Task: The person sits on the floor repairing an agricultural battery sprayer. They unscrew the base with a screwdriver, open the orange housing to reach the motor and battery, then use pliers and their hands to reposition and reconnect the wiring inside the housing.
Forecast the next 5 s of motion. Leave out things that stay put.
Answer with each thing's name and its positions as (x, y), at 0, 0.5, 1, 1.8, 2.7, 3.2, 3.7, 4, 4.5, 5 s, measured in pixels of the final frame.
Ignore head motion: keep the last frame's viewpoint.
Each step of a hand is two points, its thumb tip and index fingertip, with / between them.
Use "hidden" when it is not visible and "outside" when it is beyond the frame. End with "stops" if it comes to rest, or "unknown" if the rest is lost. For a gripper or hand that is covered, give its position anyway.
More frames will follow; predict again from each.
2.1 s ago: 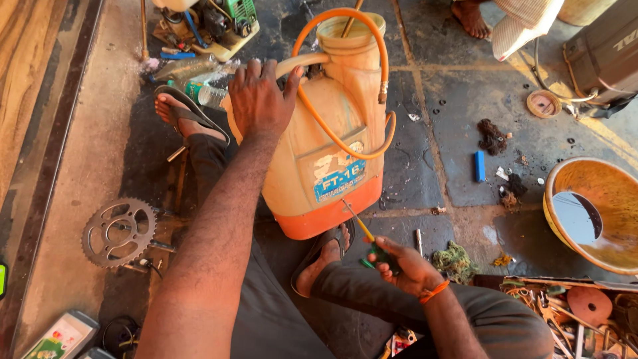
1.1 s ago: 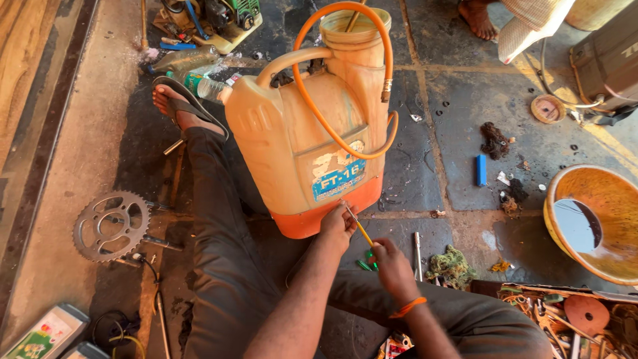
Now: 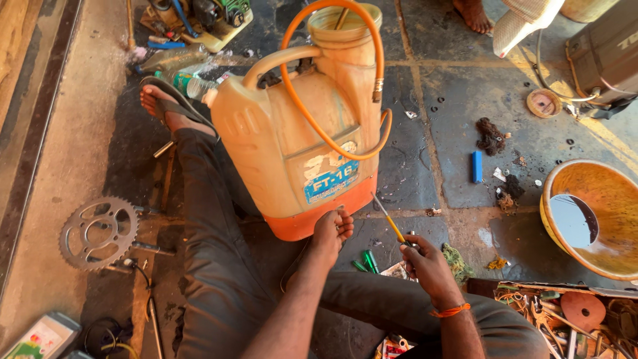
beige FT-16 sprayer tank with orange hose: (302, 128) (304, 131) (302, 127) (289, 123) (299, 134) (313, 136) stops
orange sprayer base housing: (319, 214) (326, 215) (327, 213) (321, 199) (317, 219) (320, 221) stops
yellow screwdriver with green handle: (399, 234) (405, 208) (400, 209) (396, 186) (392, 236) (400, 227) (402, 216) (404, 218) (397, 221) (400, 216)
left hand: (340, 209)/(345, 212) (294, 31)/(270, 48) (297, 47)/(263, 56) (288, 55)/(244, 38) (311, 65)/(283, 53) (319, 63)/(287, 46) (311, 61)/(275, 53) stops
right hand: (403, 247)/(400, 240) (408, 213)/(405, 215) (405, 214)/(402, 215) (405, 199)/(409, 185) (398, 241)/(397, 238) (407, 244)/(410, 233) (407, 224)/(411, 217) (410, 229)/(416, 218) (403, 227)/(405, 222) (406, 228)/(409, 222)

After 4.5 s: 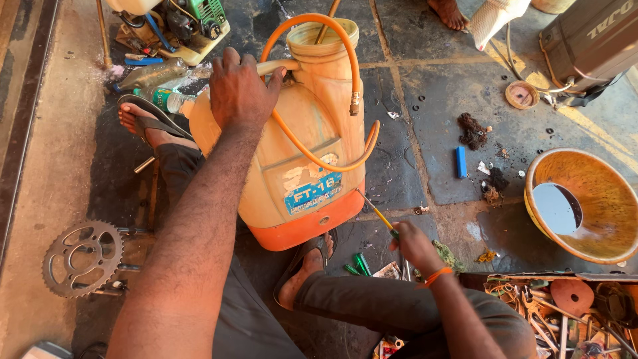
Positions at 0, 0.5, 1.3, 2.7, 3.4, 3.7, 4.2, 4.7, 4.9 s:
beige FT-16 sprayer tank with orange hose: (291, 142) (292, 141) (292, 142) (289, 142) (297, 141) (298, 149) (307, 169) (318, 184) (318, 184)
yellow screwdriver with green handle: (386, 222) (388, 217) (387, 212) (400, 215) (389, 209) (399, 235) (399, 247) (341, 234) (324, 249)
left hand: (283, 71)/(250, 70) (283, 72)/(251, 70) (286, 76)/(254, 70) (286, 75)/(252, 67) (291, 75)/(260, 73) (291, 72)/(261, 67) (314, 108)/(282, 98) (279, 173)/(301, 188) (273, 222)/(286, 232)
right hand: (391, 228)/(394, 223) (394, 229)/(397, 222) (388, 217)/(397, 215) (382, 216)/(391, 218) (371, 208)/(378, 213) (384, 211)/(381, 213) (380, 231)/(376, 230) (322, 245)/(322, 235) (326, 251)/(325, 232)

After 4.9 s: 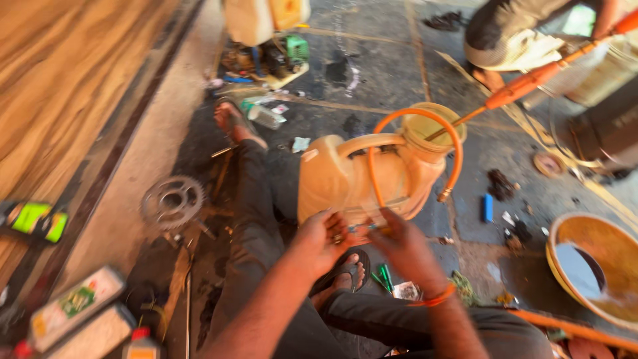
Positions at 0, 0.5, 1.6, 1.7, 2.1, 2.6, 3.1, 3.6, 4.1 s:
beige FT-16 sprayer tank with orange hose: (369, 179) (369, 179) (369, 179) (369, 179) (373, 180) (360, 150) (354, 139) (364, 151) (361, 149)
yellow screwdriver with green handle: (367, 229) hidden (391, 267) stops
left hand: (326, 205)/(336, 213) (187, 200)/(197, 203) (243, 231)/(236, 244) (237, 188)/(233, 198) (290, 179)/(310, 176) (285, 137)/(317, 144) (308, 119)/(298, 141) (326, 121)/(312, 135) (319, 121)/(317, 134)
right hand: (369, 230)/(369, 218) (377, 263)/(385, 259) (441, 213)/(431, 223) (460, 192)/(441, 200) (433, 171)/(428, 163) (440, 136)/(432, 140) (410, 117)/(418, 141) (428, 125)/(427, 144) (435, 143)/(439, 156)

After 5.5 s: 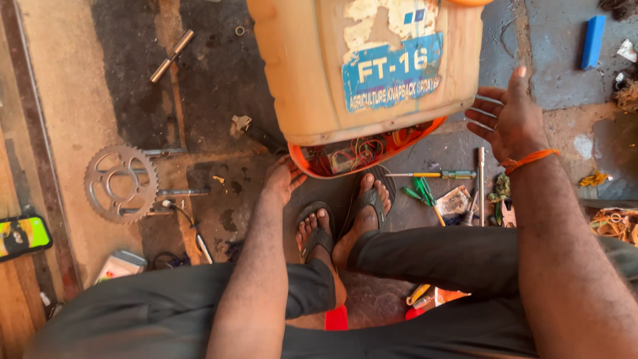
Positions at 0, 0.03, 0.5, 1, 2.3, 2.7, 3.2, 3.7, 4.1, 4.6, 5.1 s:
beige FT-16 sprayer tank with orange hose: (369, 50) (369, 50) (369, 50) (369, 50) (369, 50) (369, 50) (369, 50) (369, 50) (369, 50) (369, 50) (370, 11)
orange sprayer base housing: (361, 152) (360, 152) (363, 149) (358, 151) (341, 152) (324, 159) (309, 164) (314, 160) (344, 148) (326, 155) (351, 156)
left hand: (294, 154)/(299, 148) (296, 153)/(300, 148) (303, 156)/(307, 142) (307, 144)/(304, 138) (297, 133)/(313, 143) (284, 133)/(304, 143) (282, 137)/(312, 151) (269, 133)/(286, 134) (260, 157)/(271, 167) (244, 120)/(259, 134) (275, 98)/(312, 105)
right hand: (523, 65)/(475, 90) (525, 69)/(476, 93) (484, 126)/(452, 140) (453, 155)/(439, 165) (416, 168)/(418, 176) (416, 173)/(420, 178) (413, 171)/(420, 178) (339, 193)/(354, 145) (363, 187)/(369, 143) (405, 143)/(418, 140) (418, 122)/(394, 125)

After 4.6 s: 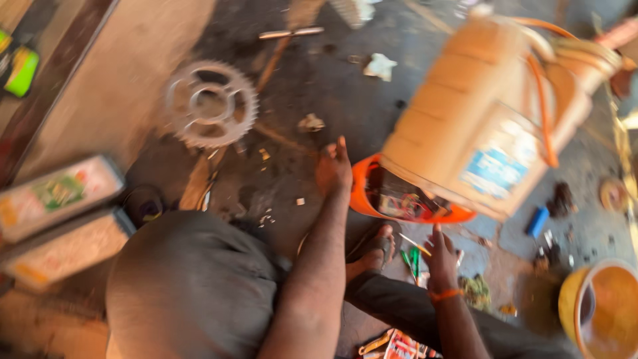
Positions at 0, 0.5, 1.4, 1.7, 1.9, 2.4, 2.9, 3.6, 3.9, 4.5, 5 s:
beige FT-16 sprayer tank with orange hose: (483, 120) (476, 124) (447, 135) (457, 138) (467, 134) (406, 97) (422, 111) (438, 127) (441, 120) (433, 123) (437, 128)
orange sprayer base housing: (407, 195) (424, 208) (453, 232) (462, 233) (467, 234) (482, 197) (480, 220) stops
left hand: (344, 127)/(333, 142) (382, 130)/(381, 149) (390, 176)/(391, 180) (365, 142)/(378, 139) (369, 125)/(376, 111) (335, 48)/(337, 69) (350, 52)/(359, 66) (443, 48)/(426, 33) (463, 39)/(448, 27) (450, 43)/(435, 31) (455, 45)/(439, 32)
right hand: (437, 219)/(432, 221) (460, 210)/(420, 200) (493, 182)/(484, 167) (444, 215)/(444, 209) (436, 211)/(428, 209) (412, 208)/(435, 222) (471, 180)/(486, 165) (479, 180)/(481, 178) (462, 183)/(460, 179) (464, 182)/(467, 172) (466, 183)/(467, 170)

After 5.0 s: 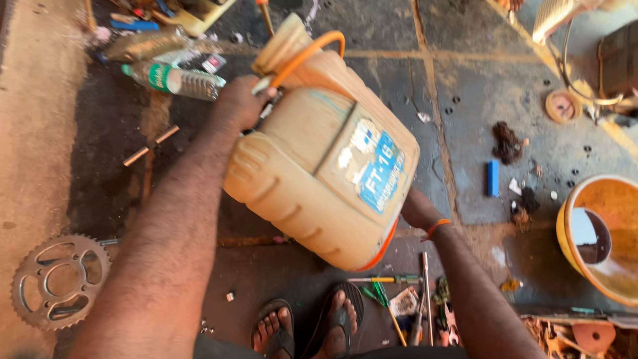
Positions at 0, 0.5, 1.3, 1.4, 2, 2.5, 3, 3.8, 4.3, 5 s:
beige FT-16 sprayer tank with orange hose: (321, 160) (330, 155) (327, 155) (328, 156) (329, 158) (333, 159) (334, 161) (320, 152) (319, 151) (303, 140)
left hand: (279, 88)/(265, 80) (289, 82)/(277, 76) (286, 84)/(274, 77) (285, 85)/(273, 78) (285, 85)/(273, 80) (288, 86)/(276, 78) (290, 85)/(278, 79) (279, 78)/(266, 75) (276, 78)/(264, 76) (250, 71)/(238, 74)
right hand: (381, 193)/(378, 178) (375, 195)/(376, 186) (382, 194)/(388, 184) (379, 197)/(384, 183) (379, 197)/(377, 191) (382, 197)/(381, 183) (383, 196)/(385, 185) (374, 192)/(377, 183) (377, 198)/(385, 193) (375, 192)/(381, 180)

